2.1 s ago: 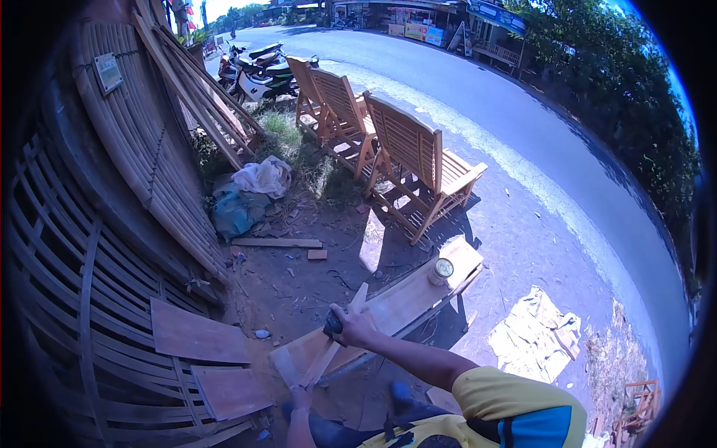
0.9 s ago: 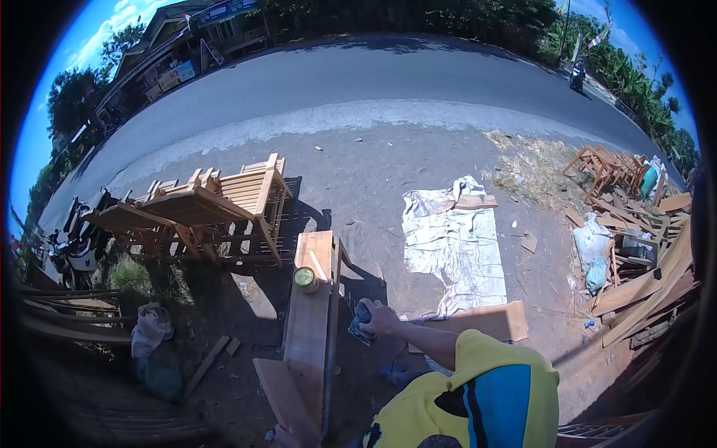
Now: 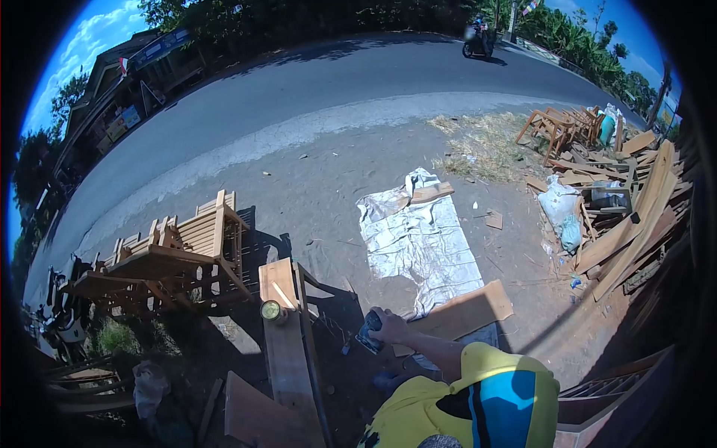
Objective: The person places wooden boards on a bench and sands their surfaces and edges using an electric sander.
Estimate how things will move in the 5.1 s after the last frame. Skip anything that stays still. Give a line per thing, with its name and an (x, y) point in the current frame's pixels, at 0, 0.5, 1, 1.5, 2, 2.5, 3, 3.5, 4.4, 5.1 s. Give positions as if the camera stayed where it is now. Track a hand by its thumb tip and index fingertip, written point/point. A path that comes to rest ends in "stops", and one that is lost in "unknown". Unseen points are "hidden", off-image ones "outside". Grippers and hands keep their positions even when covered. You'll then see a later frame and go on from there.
dark teal electric sander: (371, 330) (339, 357) (279, 406) (253, 442) (243, 427) (253, 444) outside outside (244, 431) (255, 443)
wooden board: (260, 417) (282, 428) (286, 433) (279, 434) (283, 438) (286, 442) (271, 431) (270, 428) (280, 440) (285, 441)
left hand: (259, 417)/(252, 422) (282, 438)/(277, 442) outside outside outside stops
right hand: (370, 335)/(375, 308) (339, 362)/(333, 335) (288, 410)/(264, 385) outside/(233, 432) (253, 434)/(224, 416) (265, 447)/(231, 433) outside outside (250, 433)/(223, 418) (258, 444)/(228, 433)

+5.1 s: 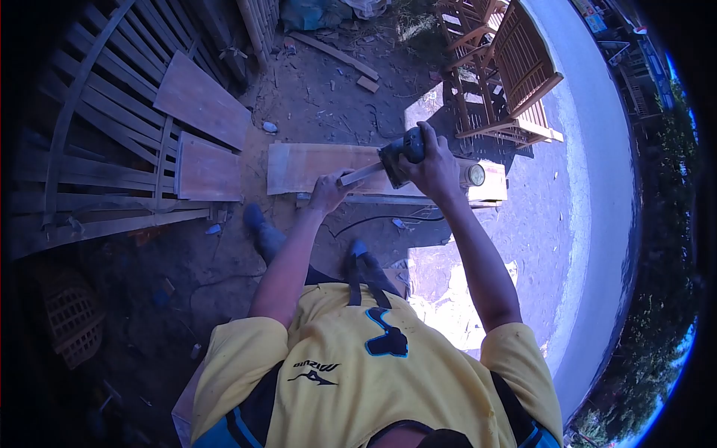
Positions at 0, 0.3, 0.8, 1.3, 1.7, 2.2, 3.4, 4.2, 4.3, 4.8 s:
dark teal electric sander: (402, 155) (403, 166) (450, 148) (399, 166) (417, 149) (434, 138) (441, 133) (433, 139) (405, 151) (445, 135)
wooden board: (370, 176) (367, 187) (385, 177) (378, 155) (361, 165) (370, 164) (378, 164) (371, 167) (366, 168) (380, 166)
left hand: (358, 181)/(355, 170) (358, 199)/(357, 183) (360, 192)/(359, 176) (343, 179)/(347, 162) (342, 180)/(347, 166) (344, 181)/(350, 164) (346, 182)/(354, 162) (347, 183)/(350, 166) stops
right hand: (402, 159)/(422, 124) (398, 165)/(414, 134) (447, 150)/(469, 127) (389, 189)/(413, 155) (411, 166)/(440, 142) (429, 144)/(452, 117) (438, 136)/(460, 111) (431, 145)/(453, 117) (404, 160)/(426, 126) (440, 138)/(462, 113)

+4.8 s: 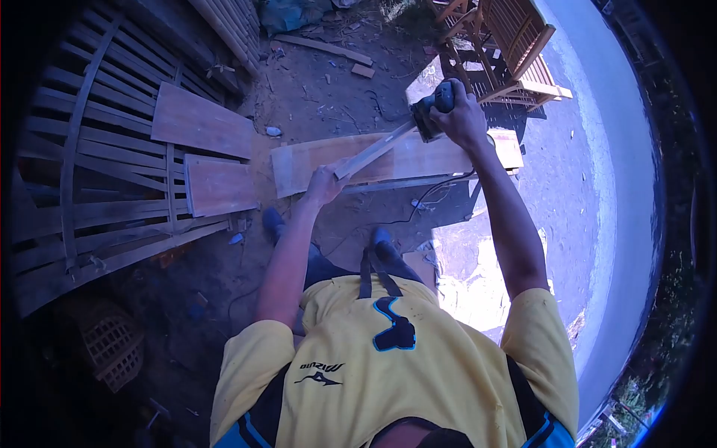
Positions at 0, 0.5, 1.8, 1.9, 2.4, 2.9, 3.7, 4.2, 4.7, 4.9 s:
dark teal electric sander: (432, 110) (369, 141) (462, 114) (479, 138) (470, 261) (472, 242) (369, 150) (450, 133) (435, 132) (452, 128)
wooden board: (375, 153) (355, 167) (375, 150) (379, 151) (408, 152) (398, 162) (376, 159) (385, 156) (379, 160) (379, 157)
left hand: (350, 174)/(352, 156) (352, 171)/(348, 162) (348, 167)/(344, 154) (353, 157)/(349, 141) (410, 125)/(407, 114) (369, 155)/(368, 145) (342, 167)/(340, 159) stops
right hand: (428, 114)/(446, 83) (365, 144)/(374, 103) (456, 123)/(480, 101) (475, 140)/(498, 125) (473, 258)/(489, 256) (474, 243)/(494, 236) (366, 165)/(383, 133) (445, 136)/(469, 121) (428, 141)/(449, 120) (443, 130)/(466, 115)

